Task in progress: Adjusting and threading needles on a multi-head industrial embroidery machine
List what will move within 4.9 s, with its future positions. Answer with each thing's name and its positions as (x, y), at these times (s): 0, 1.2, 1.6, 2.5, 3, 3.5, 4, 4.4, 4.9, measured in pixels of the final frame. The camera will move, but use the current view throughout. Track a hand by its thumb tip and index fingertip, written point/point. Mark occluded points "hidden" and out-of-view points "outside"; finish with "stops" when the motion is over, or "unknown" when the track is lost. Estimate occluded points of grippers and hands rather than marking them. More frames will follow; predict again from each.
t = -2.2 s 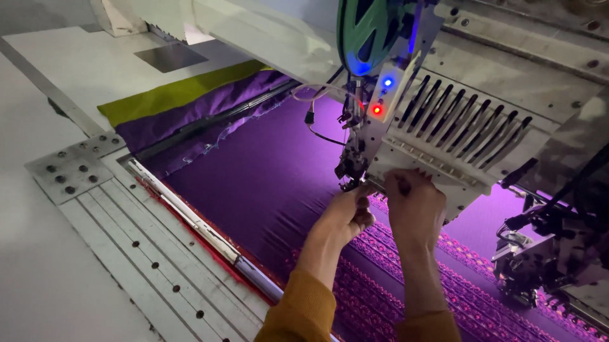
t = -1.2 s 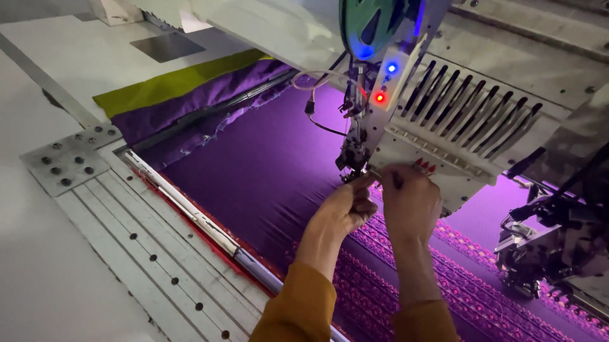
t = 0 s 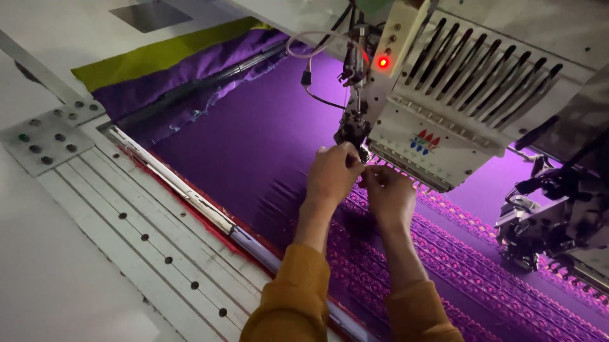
thin embroidery thread: (364, 167) (370, 163) (371, 163) (370, 163) (360, 185) (347, 188) (352, 185) (361, 181) (364, 170)
left hand: (360, 166)/(358, 163) (361, 162)/(372, 154) (361, 163)/(373, 155) (360, 160)/(372, 153) (362, 162)/(365, 158) (333, 184)/(331, 184) (347, 181)/(352, 178) (365, 178)/(364, 177) (375, 150)/(359, 183)
right hand: (365, 170)/(363, 171) (368, 170)/(371, 173) (371, 170)/(374, 173) (371, 171)/(376, 173) (352, 217)/(363, 218) (353, 207)/(352, 202) (336, 200)/(348, 161) (354, 187)/(355, 186) (369, 180)/(365, 176)

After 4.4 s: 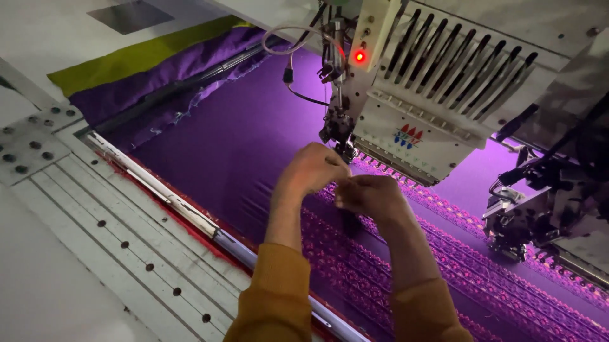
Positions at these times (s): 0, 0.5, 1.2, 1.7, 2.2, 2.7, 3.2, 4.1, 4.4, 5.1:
thin embroidery thread: (346, 177) (349, 166) (346, 169) (347, 168) (345, 167) (348, 166) (355, 162) stops
left hand: (350, 174)/(350, 172) (357, 145)/(345, 179) (349, 178)/(344, 171) (343, 165)/(342, 168) (347, 162)/(347, 164) (345, 162)/(346, 162) (349, 151)/(347, 149) (347, 155)/(357, 147) (348, 161)/(360, 150) (347, 162)/(360, 151)
right hand: (339, 183)/(342, 182) (355, 175)/(351, 172) (350, 173)/(347, 171) (348, 174)/(344, 172) (349, 177)/(344, 175) (346, 172)/(348, 172) (359, 165)/(357, 172) (360, 165)/(361, 167) stops

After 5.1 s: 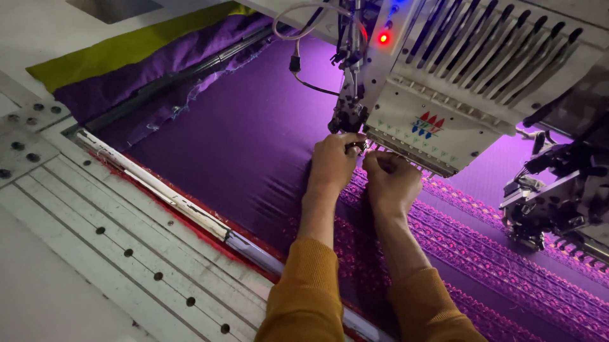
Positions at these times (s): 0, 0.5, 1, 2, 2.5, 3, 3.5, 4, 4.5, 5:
thin embroidery thread: (367, 151) (368, 150) (367, 150) (367, 149) (367, 147) (368, 146) (367, 147) (366, 145) (345, 139) (348, 161)
left hand: (359, 153)/(371, 141) (359, 152)/(372, 141) (358, 151)/(370, 140) (356, 152)/(368, 140) (351, 154)/(362, 146) (361, 147)/(367, 144) (360, 146)/(364, 146) (359, 147)/(357, 141) (326, 129)/(324, 126) (336, 162)/(321, 145)
right hand: (367, 157)/(370, 157) (366, 156)/(371, 156) (367, 154)/(369, 156) (370, 156)/(372, 154) (371, 151)/(372, 153) (373, 152)/(370, 157) (373, 151)/(369, 157) (373, 155)/(375, 158) (369, 168)/(373, 151) (357, 176)/(361, 164)

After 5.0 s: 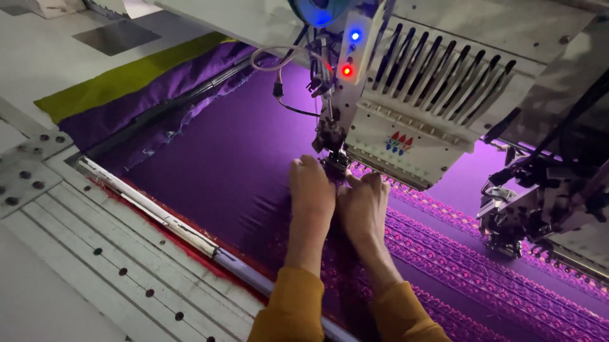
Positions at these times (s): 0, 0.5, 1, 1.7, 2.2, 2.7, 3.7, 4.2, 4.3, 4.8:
thin embroidery thread: (335, 177) (335, 177) (339, 176) (342, 179) (345, 192) (347, 179) hidden hidden hidden hidden
left hand: (323, 178)/(309, 162) (336, 184)/(328, 188) (333, 180)/(336, 180) (327, 182)/(333, 183) (339, 213)/(347, 208) (336, 213)/(341, 207) (330, 204)/(342, 203) outside outside unknown
right hand: (343, 191)/(347, 179) (344, 181)/(339, 167) (348, 185)/(344, 174) (346, 182)/(347, 172) (338, 176)/(342, 196) (373, 148)/(364, 150) (380, 201)/(376, 176) outside outside unknown

